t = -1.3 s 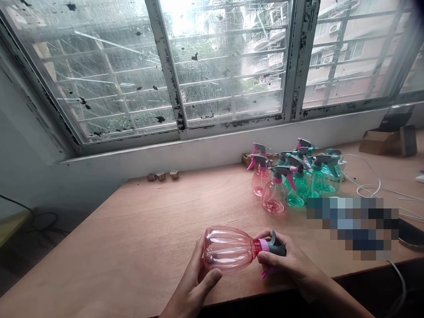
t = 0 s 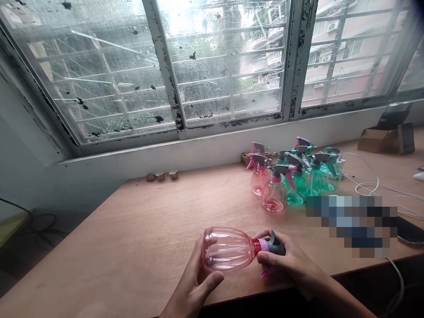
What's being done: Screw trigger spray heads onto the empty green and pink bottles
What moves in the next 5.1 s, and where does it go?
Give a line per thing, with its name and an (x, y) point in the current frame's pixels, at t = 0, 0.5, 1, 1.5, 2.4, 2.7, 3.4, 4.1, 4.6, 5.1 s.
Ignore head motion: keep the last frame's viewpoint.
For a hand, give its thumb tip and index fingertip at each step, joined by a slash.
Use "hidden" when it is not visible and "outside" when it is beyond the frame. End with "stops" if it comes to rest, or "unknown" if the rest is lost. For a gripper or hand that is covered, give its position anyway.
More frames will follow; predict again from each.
right hand: (257, 253)/(257, 244) (260, 246)/(258, 239) (258, 246)/(258, 240) (259, 245)/(259, 238) (257, 252)/(256, 245) (258, 250)/(256, 245) (258, 247)/(259, 246) (259, 243)/(260, 246) stops

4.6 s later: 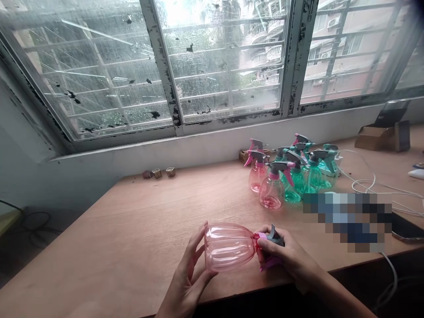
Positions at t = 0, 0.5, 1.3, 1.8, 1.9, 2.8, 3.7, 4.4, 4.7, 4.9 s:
pink spray bottle with grey trigger head: (237, 246) (238, 247) (237, 247) (235, 250) (236, 247) (234, 252) (229, 254) (232, 265) (237, 274) (240, 289)
left hand: (213, 265)/(205, 229) (215, 268)/(207, 230) (216, 268)/(204, 230) (220, 273)/(206, 229) (220, 271)/(204, 227) (219, 284)/(201, 227) (210, 284)/(197, 231) (215, 283)/(208, 243) outside/(209, 248) outside/(210, 261)
right hand: (257, 239)/(258, 244) (258, 239)/(258, 242) (257, 242)/(257, 241) (257, 247)/(257, 243) (257, 245)/(256, 242) (255, 248)/(256, 244) (272, 247)/(253, 243) (271, 234)/(254, 244) (269, 229)/(254, 242) (265, 230)/(250, 244)

